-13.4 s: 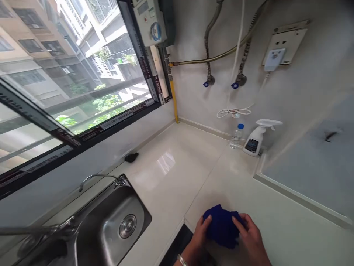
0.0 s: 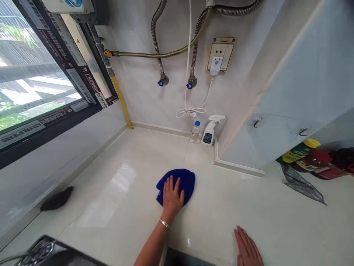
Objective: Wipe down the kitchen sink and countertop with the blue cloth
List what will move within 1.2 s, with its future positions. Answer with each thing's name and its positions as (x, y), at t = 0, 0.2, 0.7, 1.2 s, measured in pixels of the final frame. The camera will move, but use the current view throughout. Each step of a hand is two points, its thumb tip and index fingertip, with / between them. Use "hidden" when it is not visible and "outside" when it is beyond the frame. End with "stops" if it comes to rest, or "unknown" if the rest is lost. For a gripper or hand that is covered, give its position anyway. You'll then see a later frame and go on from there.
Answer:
blue cloth: (176, 187) (206, 209) (159, 232) outside
left hand: (181, 190)/(179, 178) (209, 215)/(207, 198) (159, 236)/(157, 222) outside/(132, 264)

